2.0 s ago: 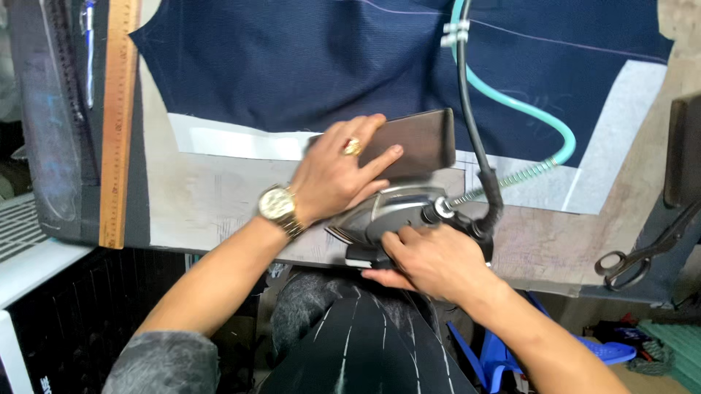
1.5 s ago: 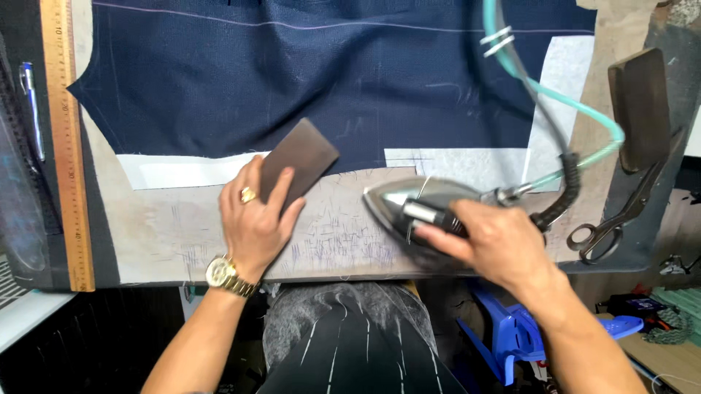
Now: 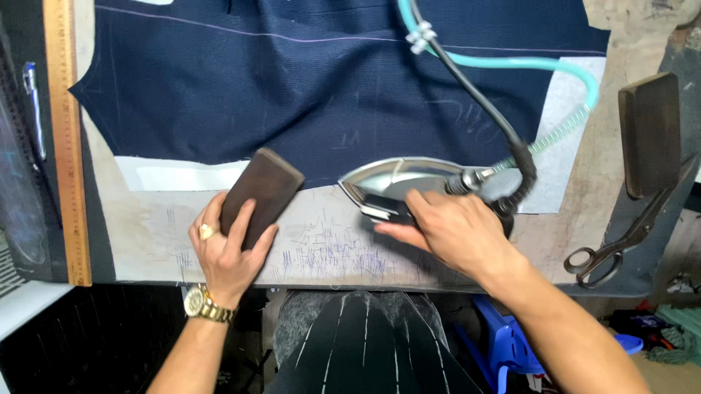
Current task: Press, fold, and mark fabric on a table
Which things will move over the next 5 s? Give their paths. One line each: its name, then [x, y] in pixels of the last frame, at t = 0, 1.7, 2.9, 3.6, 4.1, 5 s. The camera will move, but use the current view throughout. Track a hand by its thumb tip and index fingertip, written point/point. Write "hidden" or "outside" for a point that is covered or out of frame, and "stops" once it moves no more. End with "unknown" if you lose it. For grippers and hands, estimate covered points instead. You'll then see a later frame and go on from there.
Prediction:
steam iron: [422, 195] hidden outside stops
dark wooden pressing block: [260, 199] [267, 178] [138, 227] stops
navy jacket panels with lining: [329, 88] [329, 88] [331, 46] outside [425, 72] [436, 129]
left hand: [273, 224]/[252, 202] [318, 209]/[294, 187] [339, 193]/[340, 159] unknown

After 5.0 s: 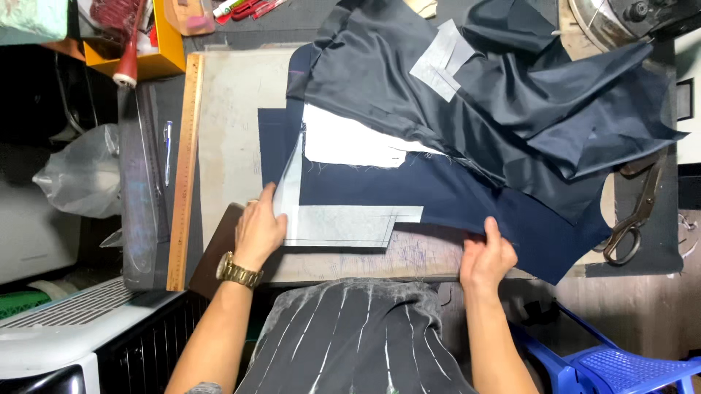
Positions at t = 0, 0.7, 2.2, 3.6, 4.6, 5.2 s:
navy jacket panels with lining: [455, 153] [459, 58] [416, 128] [410, 142] [404, 133] [413, 129]
left hand: [288, 215]/[278, 188] [236, 72]/[226, 44] [227, 215]/[217, 201] [251, 172]/[233, 152] [261, 142]/[247, 127] [263, 62]/[262, 49]
right hand: [492, 220]/[487, 230] [641, 114]/[652, 168] [527, 181]/[540, 172] [455, 202]/[470, 205] [395, 183]/[401, 177] [365, 192]/[367, 183]

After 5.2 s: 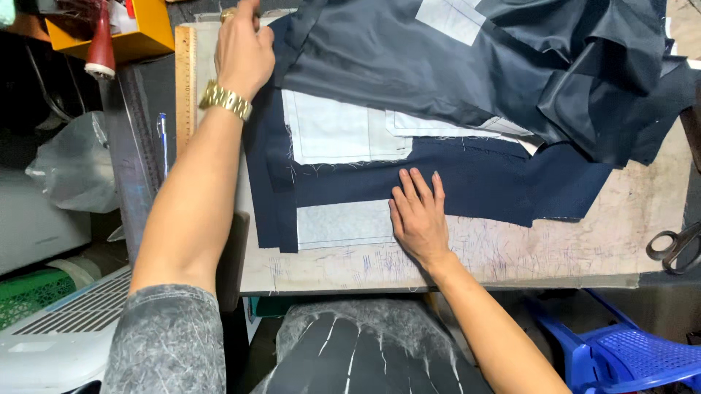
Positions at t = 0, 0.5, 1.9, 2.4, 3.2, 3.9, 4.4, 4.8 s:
navy jacket panels with lining: [449, 115] [449, 113] [432, 124] stops
right hand: [392, 198]/[394, 187] [393, 195]/[392, 183] [484, 209]/[488, 199] [470, 225]/[475, 208] [493, 206]/[498, 194] [542, 197]/[548, 188] [415, 190]/[415, 180] [390, 188]/[390, 169]

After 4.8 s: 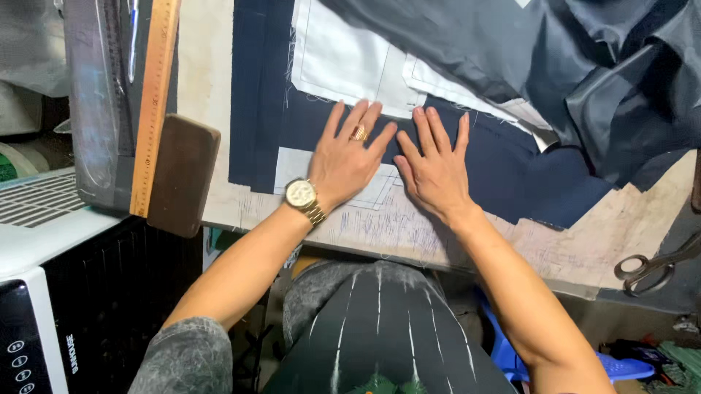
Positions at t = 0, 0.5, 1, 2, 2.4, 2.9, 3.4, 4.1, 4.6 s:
left hand: [378, 142]/[387, 120] [267, 134]/[274, 122] [240, 111]/[252, 96] [231, 115]/[239, 119] [269, 36]/[252, 8] [274, 30]/[268, 31] [266, 36]/[267, 11] [222, 105]/[226, 95] [235, 141]/[243, 144]
right hand: [395, 157]/[400, 137] [424, 169]/[434, 151] [474, 178]/[491, 162] [454, 183]/[470, 176] [449, 187]/[470, 177] [441, 186]/[462, 176] [337, 174]/[357, 151] [289, 180]/[292, 166] [269, 207]/[263, 199]

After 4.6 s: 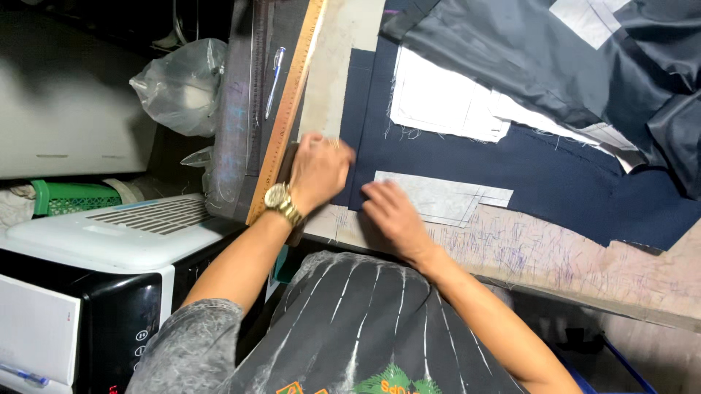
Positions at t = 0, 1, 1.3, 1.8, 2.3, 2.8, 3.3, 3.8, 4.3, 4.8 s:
navy jacket panels with lining: [526, 120] [515, 128] [508, 122] [505, 123] [512, 131] [515, 127] [513, 130] [517, 133] [517, 133] [528, 132]
left hand: [345, 157]/[349, 160] [378, 24]/[372, 42] [368, 80]/[382, 68] [325, 161]/[336, 148] [327, 131]/[338, 119] [341, 103]/[352, 80] [337, 113]/[349, 104] [374, 131]/[378, 121] [367, 172]/[368, 150] [369, 166]/[379, 157]
right hand: [369, 213]/[366, 205] [358, 215]/[357, 209] [416, 204]/[420, 195] [410, 186]/[400, 166] [468, 186]/[460, 198] [484, 177]/[472, 183] [450, 183]/[443, 193] [416, 244]/[418, 239] [453, 235]/[457, 230] [464, 160]/[466, 185]

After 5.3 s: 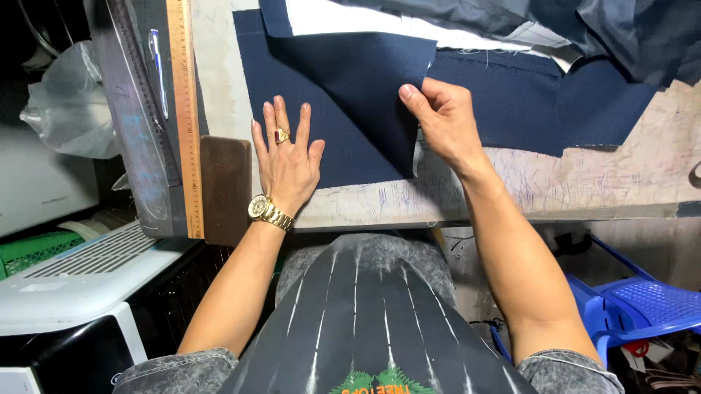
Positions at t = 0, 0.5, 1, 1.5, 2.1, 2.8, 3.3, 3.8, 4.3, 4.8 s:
navy jacket panels with lining: [460, 55] [460, 61] [446, 64] [444, 57] [445, 57] [443, 63] [439, 63] [436, 54] stops
left hand: [323, 141]/[307, 105] [284, 134]/[290, 127] [288, 139]/[281, 143] [282, 166]/[288, 155] [282, 111]/[284, 118] [272, 24]/[251, 34] [269, 27]/[250, 35] [302, 113]/[303, 102] [293, 163]/[295, 152] [280, 67]/[280, 70]
right hand: [415, 90]/[405, 99] [447, 120]/[448, 113] [395, 171]/[400, 163] [386, 178]/[389, 168] [306, 236]/[298, 230] [272, 212]/[273, 212] [275, 213]/[275, 215] [305, 190]/[308, 179] [314, 168]/[313, 157] [307, 174]/[303, 156]

